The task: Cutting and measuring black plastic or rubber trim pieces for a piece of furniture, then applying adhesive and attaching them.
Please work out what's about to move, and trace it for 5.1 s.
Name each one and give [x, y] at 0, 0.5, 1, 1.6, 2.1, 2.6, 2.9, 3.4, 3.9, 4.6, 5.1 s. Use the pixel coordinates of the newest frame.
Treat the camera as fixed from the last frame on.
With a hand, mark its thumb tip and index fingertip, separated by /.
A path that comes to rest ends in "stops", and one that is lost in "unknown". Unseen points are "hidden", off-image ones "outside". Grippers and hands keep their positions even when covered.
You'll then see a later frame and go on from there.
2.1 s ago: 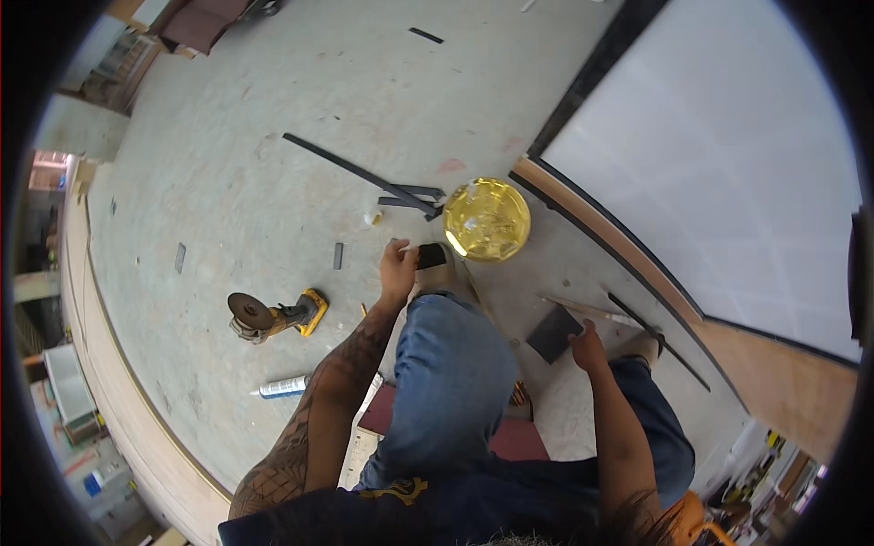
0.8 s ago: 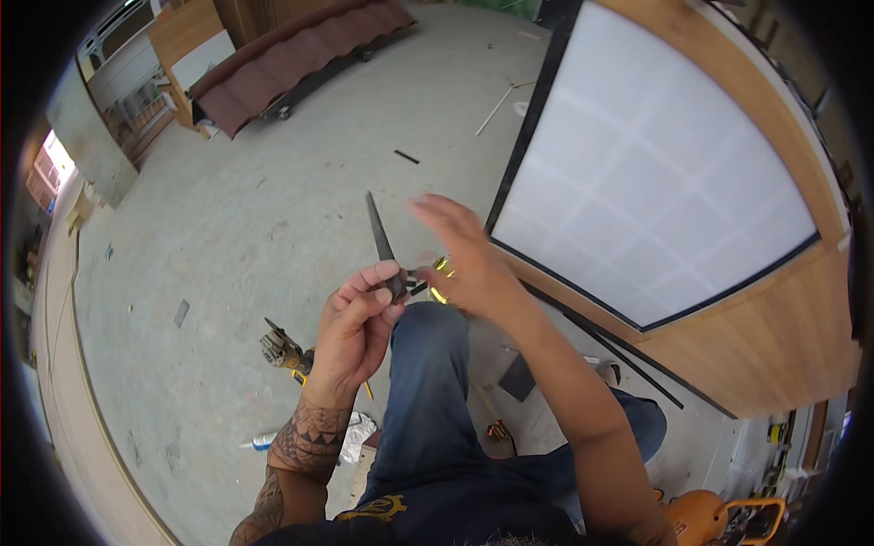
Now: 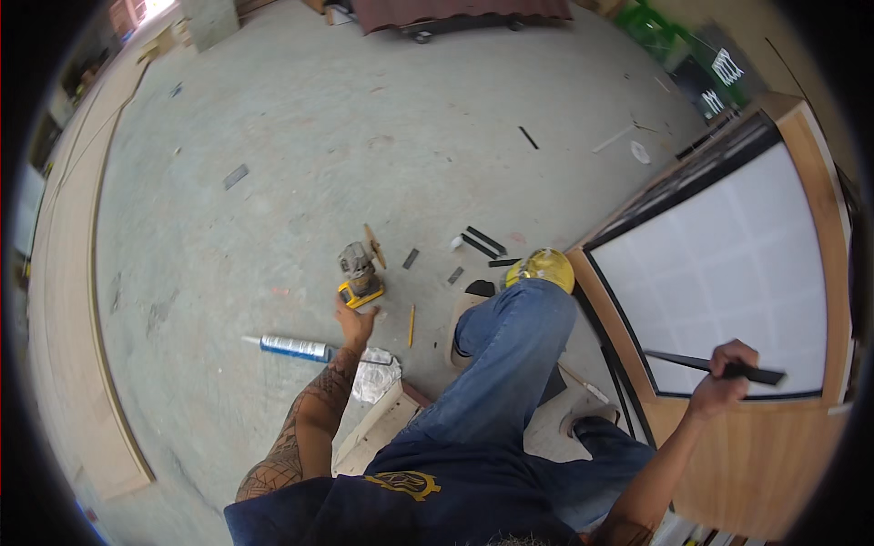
yellow cordless angle grinder: [361, 273] [364, 275] [399, 290] [446, 319] [458, 327] [405, 289] [363, 274] [369, 294] [369, 263] stops
long black trim strip: [713, 366] [665, 377] [631, 351] [629, 357] [628, 359] [665, 377] [673, 397] [659, 410] [663, 412] [674, 408] [630, 399]
left hand: [374, 306]/[340, 293] [378, 292]/[366, 274] [417, 325]/[398, 282] [440, 342]/[425, 292] [442, 341]/[430, 287] [402, 284]/[380, 257] [364, 267]/[348, 253] [362, 286]/[340, 269] [390, 300]/[386, 302] [658, 360]/[655, 352] [607, 345]/[600, 344]
right hand: [742, 382]/[727, 348] [626, 341]/[635, 324] [556, 309]/[566, 285] [550, 314]/[560, 288] [552, 317]/[561, 294] [638, 346]/[651, 323] [660, 375]/[672, 359] [637, 391]/[649, 375] [635, 393]/[648, 375] [647, 387]/[665, 365] [619, 372]/[640, 355]

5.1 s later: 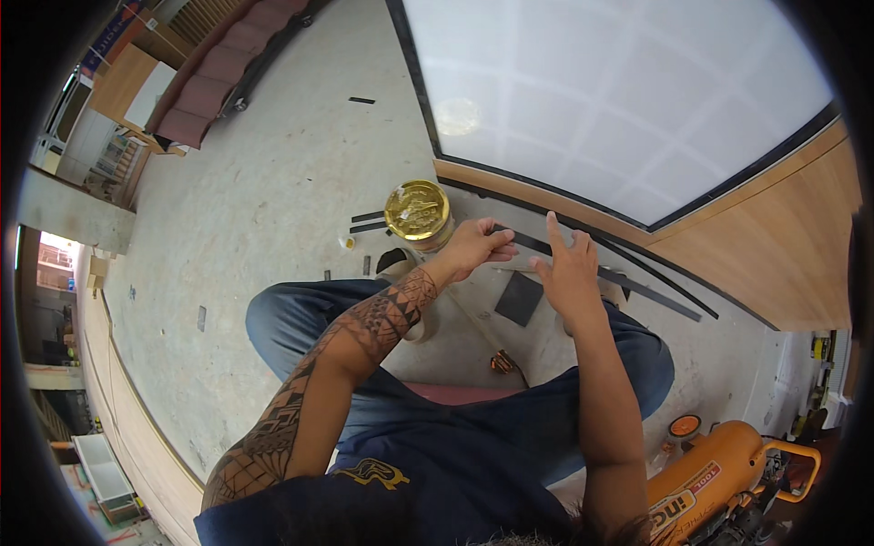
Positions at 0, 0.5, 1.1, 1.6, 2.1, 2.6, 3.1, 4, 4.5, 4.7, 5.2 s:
long black trim strip: [595, 269] [554, 253] stops
short black trim strip: [367, 216] [367, 216] [367, 216] [367, 217] [367, 227] [367, 222] [369, 132] [421, 206] stops
short black trim strip: [367, 227] [367, 227] [367, 227] [367, 227] [367, 227] [367, 227] [367, 227] [367, 227] [370, 184] [370, 188] [356, 169]
left hand: [512, 234]/[510, 235] [488, 246]/[487, 255] [377, 236]/[371, 234] [397, 231]/[395, 218] [401, 234]/[396, 218] [401, 230]/[399, 216] [364, 158]/[360, 146] [381, 188]/[366, 195] [377, 211]/[372, 198] [380, 214]/[379, 202] [356, 195]/[352, 197]
right hand: [538, 255]/[548, 219] [519, 294]/[528, 255] [512, 307]/[519, 271] [512, 315]/[521, 281] [511, 316]/[520, 283] [512, 316]/[520, 287] [511, 305]/[513, 279] [507, 307]/[516, 275] [507, 320]/[515, 292] [503, 321]/[512, 295] [496, 311]/[501, 284]

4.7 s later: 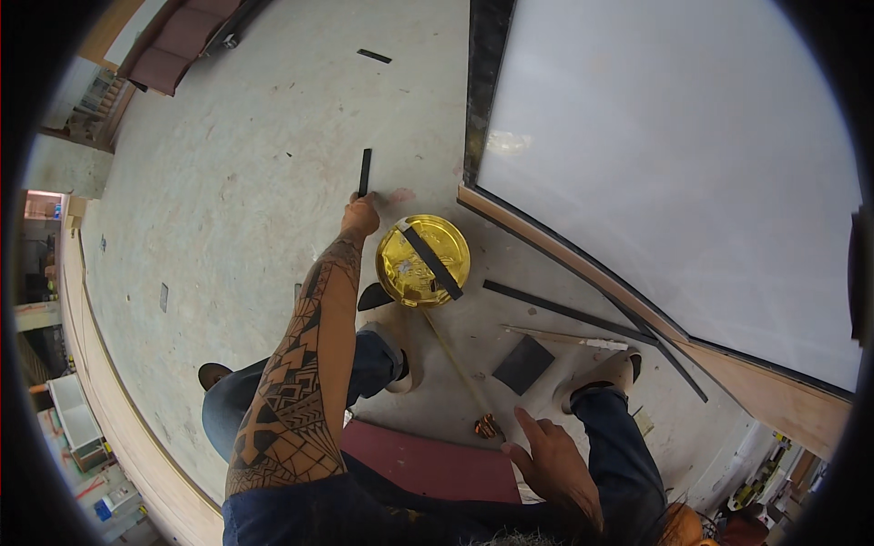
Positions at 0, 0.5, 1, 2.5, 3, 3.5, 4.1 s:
yellow cordless angle grinder: [213, 374] [213, 374] [213, 374] [213, 374] [213, 374] [244, 386] [157, 545]
short black trim strip: [365, 175] [321, 213] hidden outside [525, 426] [495, 460] outside
short black trim strip: hidden [341, 231] [341, 231] [550, 322] [589, 346] [570, 367] hidden
left hand: [372, 212]/[374, 195] [345, 189]/[339, 188] [202, 254]/[216, 230] [283, 541]/[306, 492] [306, 421]/[301, 412] [277, 348]/[268, 341] [235, 442]/[208, 412]
right hand: [507, 449]/[524, 411] [501, 425]/[514, 387] [431, 269]/[439, 254] [523, 476]/[521, 443] [553, 382]/[556, 367] [520, 421]/[532, 399] [304, 483]/[293, 450]

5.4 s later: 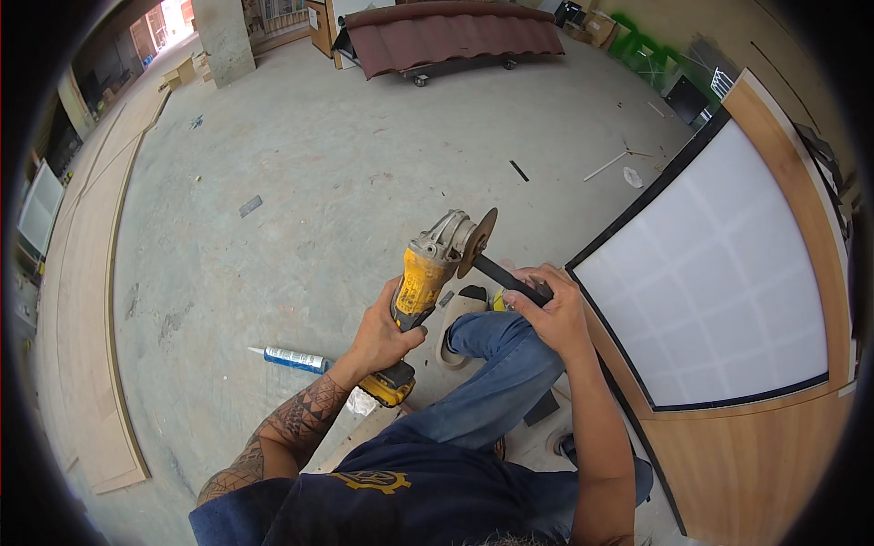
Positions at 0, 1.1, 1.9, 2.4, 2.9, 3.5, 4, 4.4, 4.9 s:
yellow cordless angle grinder: [421, 289] [406, 292] [436, 302] [436, 294] [434, 293] [432, 293] [427, 289] [425, 277] [438, 277]
short black trim strip: [509, 280] [536, 295] [529, 306] stops
short black trim strip: hidden hidden [634, 294] [547, 280] [533, 272] [530, 273] [589, 297] [534, 288] [533, 310]
left hand: [423, 329]/[409, 278] [362, 316]/[349, 304] [412, 319]/[400, 289] [429, 323]/[415, 278] [432, 326]/[416, 278] [431, 326]/[415, 283] [399, 315]/[386, 288] [375, 315]/[361, 296] [385, 313]/[372, 296]
right hand: [510, 297]/[520, 278] [526, 306]/[537, 299] [643, 284]/[632, 271] [551, 265]/[552, 272] [537, 256]/[541, 266] [532, 257]/[534, 264] [582, 286]/[601, 288] [512, 302]/[521, 293] [541, 308]/[546, 302]

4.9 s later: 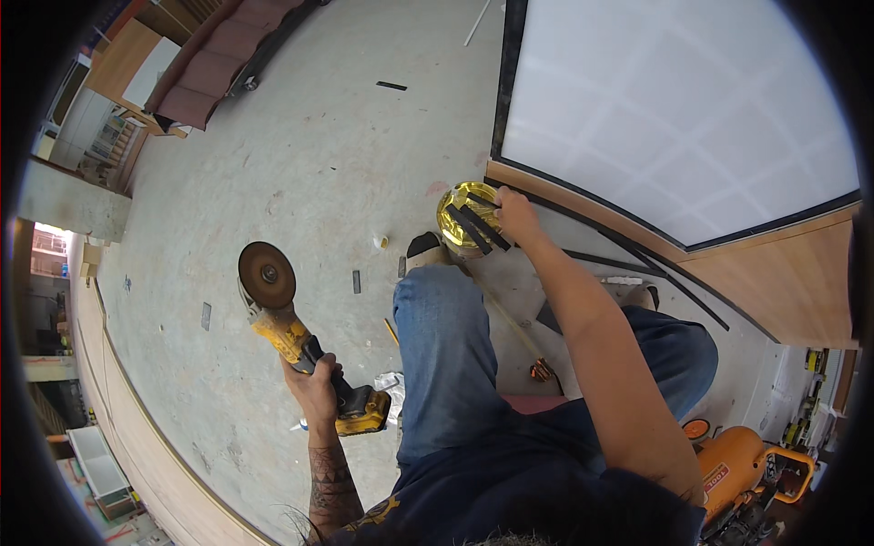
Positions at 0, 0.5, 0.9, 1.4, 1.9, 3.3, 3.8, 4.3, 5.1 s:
yellow cordless angle grinder: [294, 344] [320, 316] [320, 318] [323, 317] [327, 319] [310, 355] [308, 355] [334, 352] [334, 352]
short black trim strip: [486, 203] [414, 210] [367, 265] [354, 283] [350, 277] [654, 295] [647, 285] [615, 323] [726, 293]
left hand: [328, 356]/[309, 347] [350, 348]/[312, 318] [352, 355]/[308, 318] [355, 359]/[308, 318] [355, 356]/[309, 318] [324, 348]/[304, 346] [330, 351]/[325, 351] [468, 278]/[458, 227] [584, 295]/[569, 318]
right hand: [495, 211]/[497, 202] [447, 199]/[447, 186] [411, 234]/[410, 219] [401, 246]/[401, 234] [397, 244]/[400, 231] [664, 260]/[634, 269] [647, 252]/[625, 267] [598, 303]/[584, 311] [711, 290]/[696, 287]

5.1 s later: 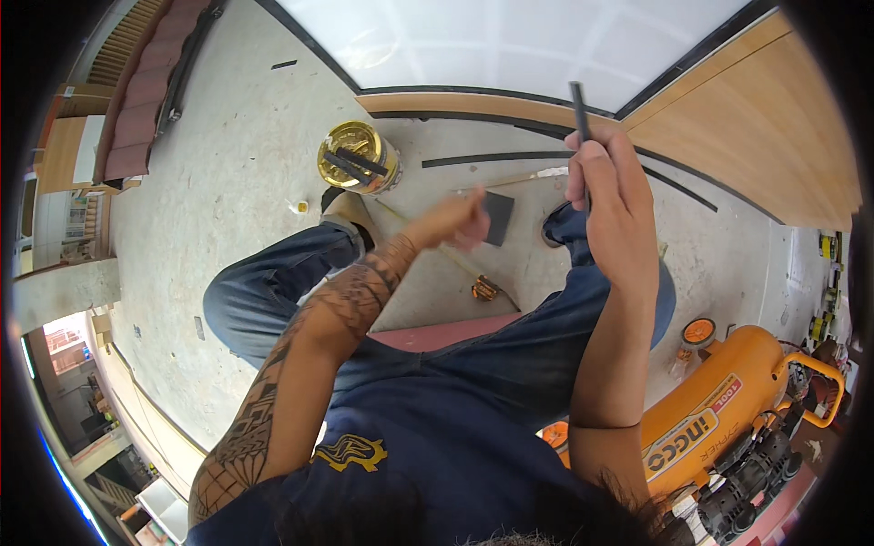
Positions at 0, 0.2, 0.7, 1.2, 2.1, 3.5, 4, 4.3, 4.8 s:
short black trim strip: [583, 136] [547, 157] [466, 181] [457, 175] [551, 138] [454, 133] [458, 126] [475, 124] [569, 158]
orange and black tape measure: [485, 289] [486, 292] [488, 292] [490, 292] [363, 140] [410, 83] [409, 82] [409, 89] [432, 243]
left hand: [487, 198]/[482, 228] [504, 259]/[494, 280] [516, 272]/[515, 279] [504, 304]/[507, 301] [370, 145]/[368, 145] [415, 82]/[411, 84] [414, 82]/[409, 84] [415, 92]/[411, 92] [441, 258]/[439, 245]
right hand: [587, 144]/[571, 148] [550, 164]/[539, 161] [482, 194]/[489, 186] [445, 204]/[473, 191] [529, 129]/[518, 140] [443, 141]/[445, 147] [445, 135]/[447, 142] [472, 114]/[470, 116] [608, 134]/[583, 119]

